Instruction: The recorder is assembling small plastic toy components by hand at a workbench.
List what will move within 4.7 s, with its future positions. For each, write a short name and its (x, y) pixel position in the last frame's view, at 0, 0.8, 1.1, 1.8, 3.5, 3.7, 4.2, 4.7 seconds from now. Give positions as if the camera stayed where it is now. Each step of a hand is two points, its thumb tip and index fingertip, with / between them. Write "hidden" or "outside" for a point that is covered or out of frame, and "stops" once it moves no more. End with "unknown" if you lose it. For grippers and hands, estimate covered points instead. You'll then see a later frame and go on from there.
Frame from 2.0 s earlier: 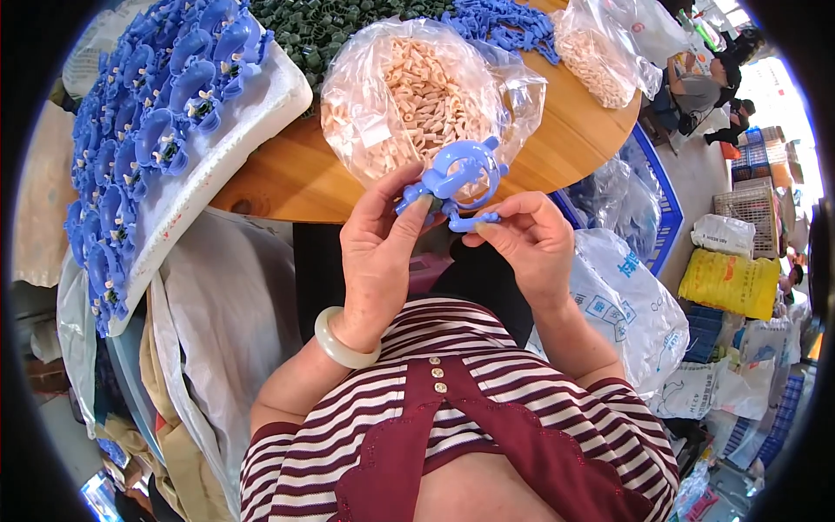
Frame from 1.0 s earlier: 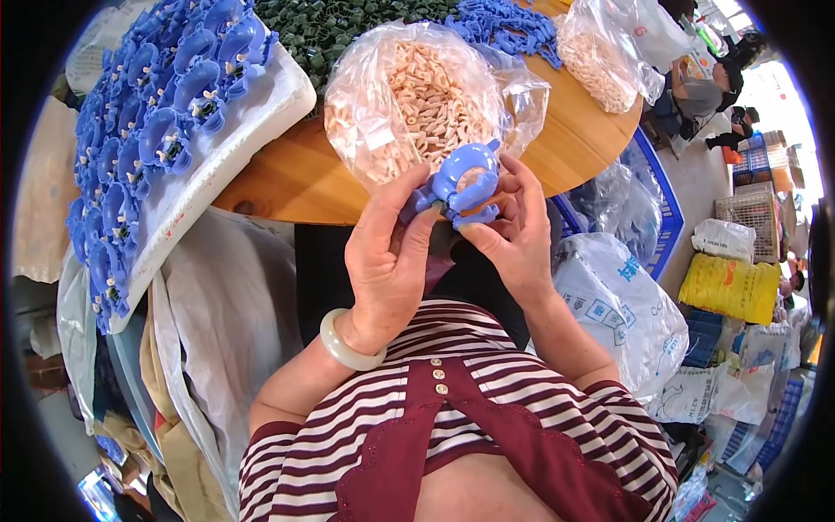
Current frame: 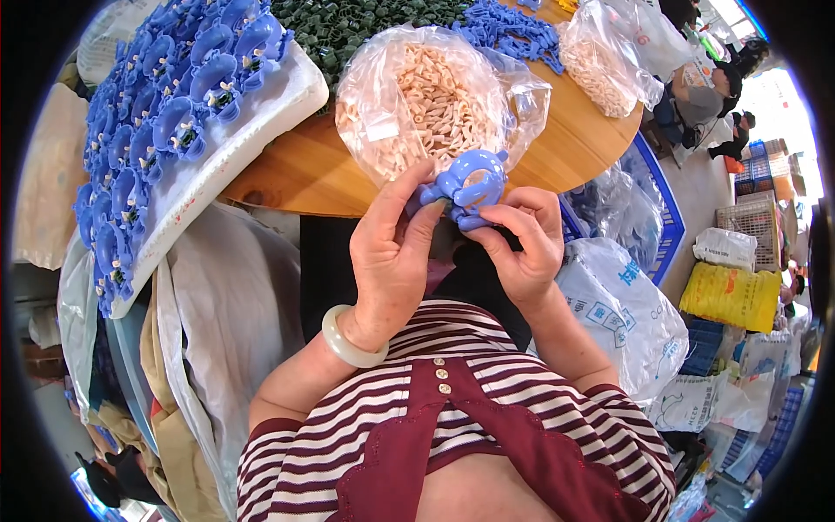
blue bear-shaped toy shell: (466, 184) (372, 170) (123, 184) (150, 173) (146, 194) stops
small blue toy arm piece: (475, 221) (397, 198) (136, 202) hidden hidden hidden hidden hidden
blue bear-shaped toy shell: hidden hidden hidden hidden (278, 123) (291, 130) (291, 137) (360, 144)
left hand: (435, 209)/(428, 171) (328, 193)/(324, 155) (121, 226)/(102, 201) (180, 212)/(161, 186) (263, 94)/(305, 85) (254, 116)/(302, 103) (238, 134)/(299, 107) (293, 121)/(373, 106)
right hand: (469, 230)/(484, 213) (496, 212)/(506, 188) (508, 196)/(509, 187) (557, 136)/(557, 128) (446, 3)/(443, 12) (443, 7)/(442, 8) (434, 19)/(437, 13) (431, 125)/(413, 104)

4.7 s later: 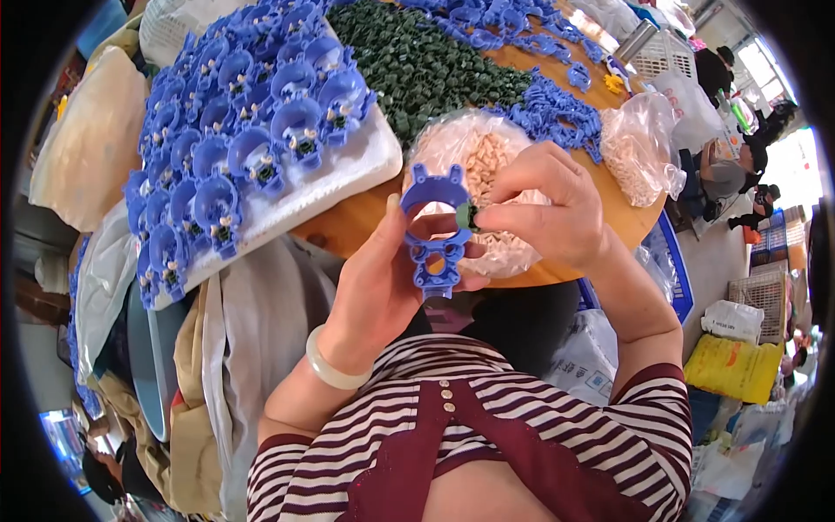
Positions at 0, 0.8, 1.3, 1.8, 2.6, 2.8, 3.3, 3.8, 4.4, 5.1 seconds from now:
blue bear-shaped toy shell: (436, 231) (437, 250) (440, 255) (443, 247) (419, 266) (422, 267) (434, 258) (424, 261) (446, 264) (456, 281)
small dark green plastic insert: (470, 217) (435, 279) (441, 287) (438, 280) (414, 292) (416, 293) (425, 284) (417, 287) (437, 294) (449, 314)
small beige plastic peg: hidden hidden hidden hidden hidden hidden (501, 208) (483, 217) (493, 259) (441, 298)
left hand: (384, 199)/(450, 199) (391, 214)/(448, 218) (400, 221)/(457, 228) (397, 218)/(455, 216) (378, 239)/(424, 244) (382, 240)/(429, 246) (395, 231)/(442, 233) (384, 232)/(430, 236) (404, 236)/(449, 243) (422, 251)/(465, 257)
right hand: (495, 229)/(488, 215) (470, 294)/(456, 279) (476, 306)/(459, 291) (470, 301)/(457, 287) (499, 236)/(491, 224) (500, 226)/(498, 217) (510, 216)/(507, 207) (495, 228)/(493, 219) (507, 263)/(506, 251) (473, 319)/(457, 301)

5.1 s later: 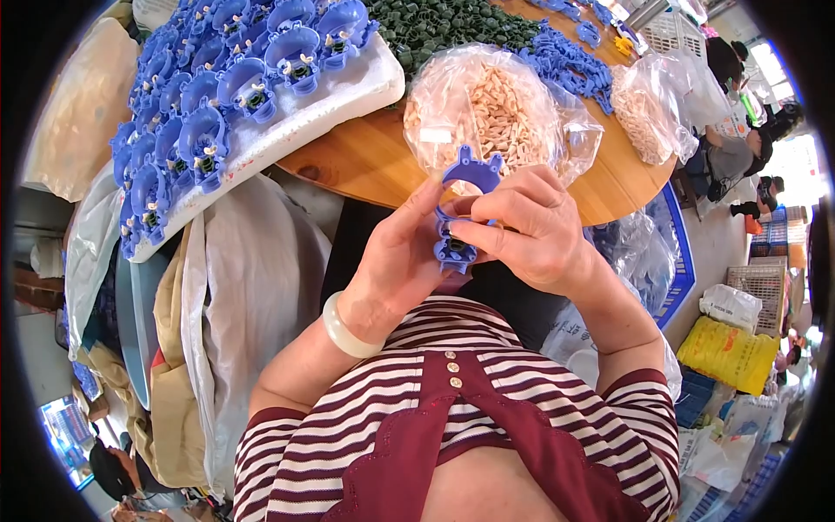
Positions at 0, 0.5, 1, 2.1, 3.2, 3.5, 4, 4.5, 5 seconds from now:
blue bear-shaped toy shell: (463, 209) (467, 210) (470, 208) (470, 213) (483, 221) (479, 211) (484, 215) (513, 207) (518, 211)
small dark green plastic insert: (455, 247) (458, 249) (460, 249) (462, 248) (475, 248) (470, 238) (473, 242) (502, 234) (508, 240)
small beige plastic peg: (446, 227) (455, 233) (456, 233) (459, 235) (466, 237) (461, 225) (463, 229) (492, 221) (499, 226)
small beige plastic peg: hidden hidden hidden hidden hidden hidden hidden (602, 177) (553, 214)
left hand: (426, 174)/(473, 184) (432, 178)/(465, 170) (438, 182)/(470, 184) (439, 190)/(474, 186) (445, 183)/(499, 198) (442, 173)/(494, 186) (448, 176)/(495, 184) (475, 167)/(528, 182) (480, 173)/(534, 189)
right hand: (481, 254)/(465, 228) (486, 252)/(474, 235) (485, 254)/(472, 235) (475, 245)/(475, 229) (672, 104)/(673, 99) (635, 104)/(634, 102) (672, 105)/(667, 104) (616, 175)/(608, 170) (561, 231)/(564, 222)

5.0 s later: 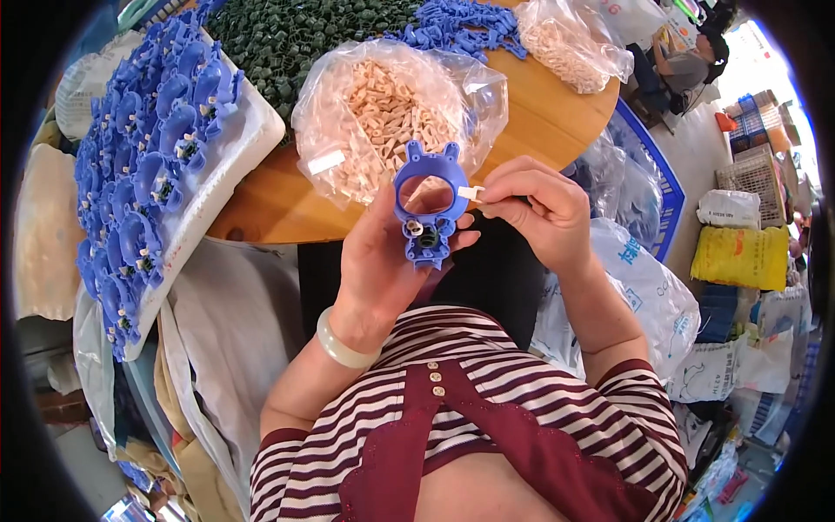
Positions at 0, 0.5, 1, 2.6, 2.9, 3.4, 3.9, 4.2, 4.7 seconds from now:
blue bear-shaped toy shell: (429, 205) (427, 208) (428, 209) (433, 217) (431, 216) (430, 217) (433, 222) (429, 220) (424, 212)
small dark green plastic insert: (428, 239) (425, 243) (426, 245) (434, 254) (430, 252) (429, 253) (432, 258) (428, 256) (425, 248)
small beige plastic peg: (414, 228) (411, 233) (414, 232) (426, 242) (422, 240) (421, 242) (426, 246) (425, 246) (416, 238)
small beige plastic peg: (470, 193) (470, 202) (458, 224) (448, 236) (444, 234) (445, 238) (446, 242) (444, 238) (440, 232)
left hand: (372, 182)/(441, 174) (374, 187)/(432, 174) (381, 184)/(432, 174) (393, 197)/(439, 181) (388, 196)/(435, 183) (386, 196)/(438, 182) (391, 200)/(441, 186) (397, 201)/(437, 183) (383, 197)/(423, 183)
right hand: (487, 208)/(484, 199) (484, 208)/(487, 195) (474, 230)/(463, 210) (471, 242)/(461, 234) (471, 238)/(462, 228) (471, 243)/(461, 232) (477, 242)/(464, 236) (471, 252)/(458, 238) (460, 231)/(458, 216)

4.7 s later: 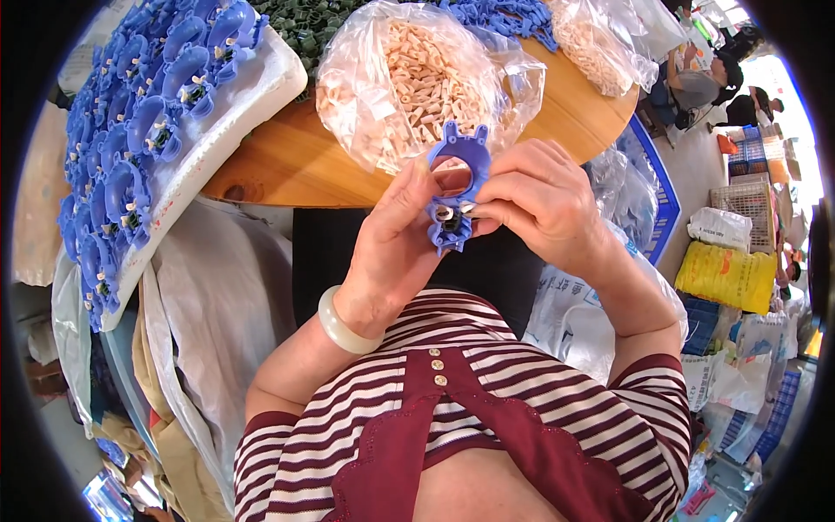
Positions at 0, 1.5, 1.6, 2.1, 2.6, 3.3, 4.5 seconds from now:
blue bear-shaped toy shell: (454, 187) (458, 207) (458, 209) (453, 194) (451, 190) (445, 186) (488, 166)
small dark green plastic insert: (450, 224) (451, 244) (451, 248) (445, 233) (444, 230) hidden hidden
small beige plastic peg: (442, 213) (448, 229) (449, 231) (438, 215) (440, 215) (440, 215) hidden
left hand: (414, 164)/(453, 156) (423, 173)/(473, 175) (425, 176)/(476, 177) (412, 163)/(461, 161) (412, 163)/(455, 160) (420, 177)/(436, 139) (469, 264)/(504, 223)
right hand: (487, 211)/(489, 195) (498, 245)/(487, 228) (499, 251)/(489, 234) (485, 236)/(468, 214) (480, 228)/(471, 207) (467, 215)/(466, 201) (501, 155)/(500, 148)

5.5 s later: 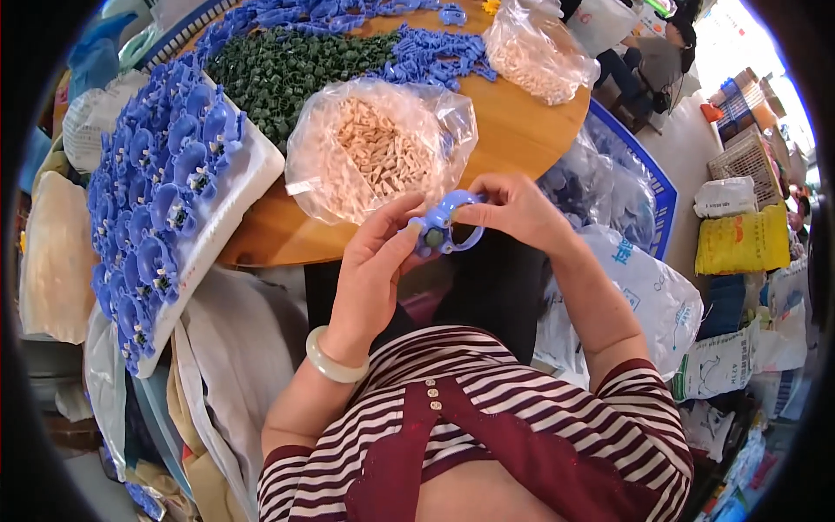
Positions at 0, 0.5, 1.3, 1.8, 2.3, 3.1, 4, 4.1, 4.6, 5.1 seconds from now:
small blue toy arm piece: hidden hidden hidden hidden (497, 104) (481, 185) (441, 248) (442, 248) (452, 249) (450, 241)
left hand: (409, 228)/(416, 198) (421, 221)/(436, 208) (425, 235)/(434, 207) (416, 235)/(424, 210) (405, 227)/(416, 205) (406, 240)/(413, 211) (423, 253)/(422, 215) (425, 253)/(422, 215) (433, 266)/(424, 220) (433, 264)/(425, 220)
right hand: (457, 215)/(463, 209) (460, 218)/(477, 219) (449, 209)/(463, 216) (488, 102)/(486, 99) (500, 104)/(497, 100) (494, 184)/(485, 162) (460, 246)/(453, 234) (460, 246)/(453, 234) (461, 255)/(462, 232) (452, 253)/(452, 224)

